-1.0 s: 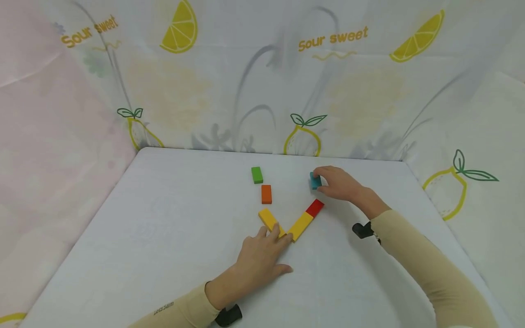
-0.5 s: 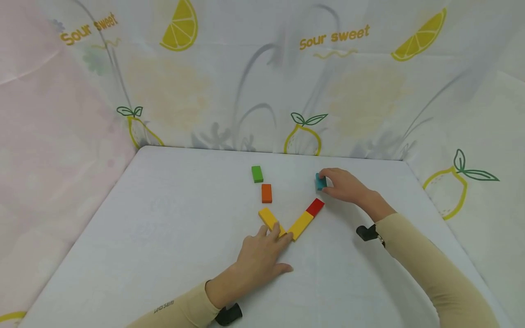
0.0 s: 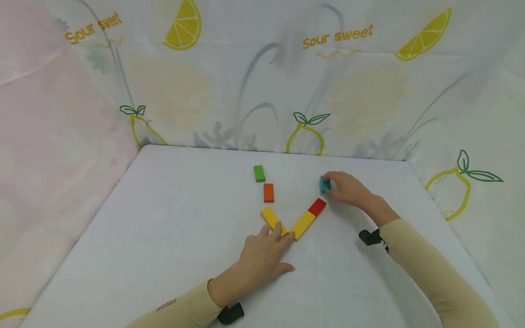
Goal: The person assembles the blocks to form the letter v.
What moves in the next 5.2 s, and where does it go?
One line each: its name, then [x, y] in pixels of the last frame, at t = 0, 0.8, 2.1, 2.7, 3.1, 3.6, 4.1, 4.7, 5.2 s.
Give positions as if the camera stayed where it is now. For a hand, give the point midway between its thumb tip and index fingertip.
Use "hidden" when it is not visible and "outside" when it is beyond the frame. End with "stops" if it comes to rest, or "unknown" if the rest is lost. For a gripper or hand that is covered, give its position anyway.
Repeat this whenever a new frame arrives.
right hand: [322, 186] [322, 192] [323, 194] [323, 195] stops

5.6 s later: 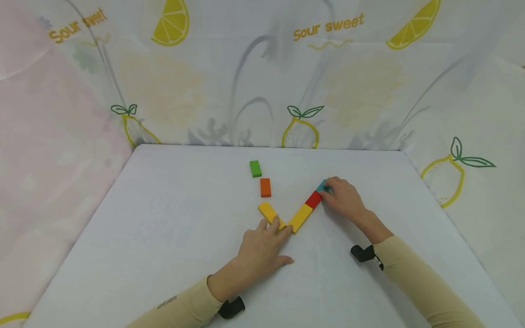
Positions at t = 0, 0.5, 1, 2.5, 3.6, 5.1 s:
left hand: [288, 246] [288, 245] [289, 243] [261, 201] [260, 188] [263, 190]

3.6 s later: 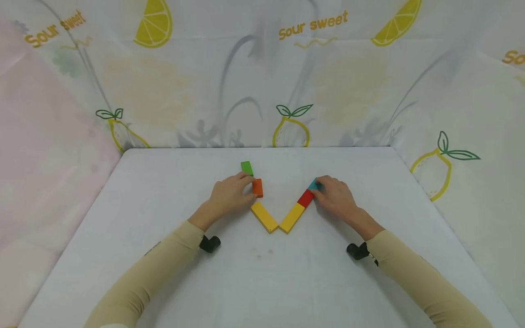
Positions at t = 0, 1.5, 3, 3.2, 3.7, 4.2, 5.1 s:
orange block: [257, 188] [257, 187] [245, 189] [246, 189] [246, 192] stops

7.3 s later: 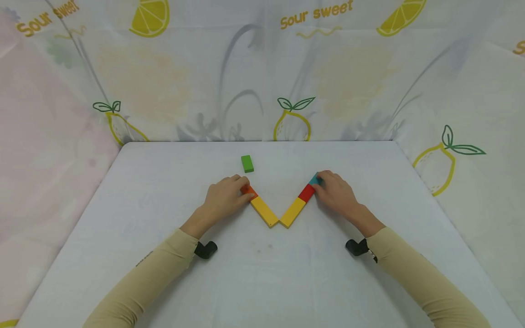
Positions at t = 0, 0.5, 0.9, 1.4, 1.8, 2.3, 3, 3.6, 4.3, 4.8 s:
left hand: [246, 193] [246, 193] [246, 193] [246, 194] [247, 194] [246, 193] [238, 181] [236, 169] [240, 168] [240, 169]

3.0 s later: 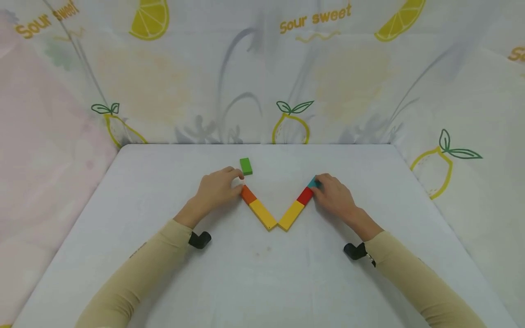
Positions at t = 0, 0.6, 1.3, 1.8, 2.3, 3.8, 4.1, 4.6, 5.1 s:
left hand: [237, 184] [234, 172] [239, 171] [239, 171] [240, 171] [242, 172] [241, 172] [238, 173] [234, 174]

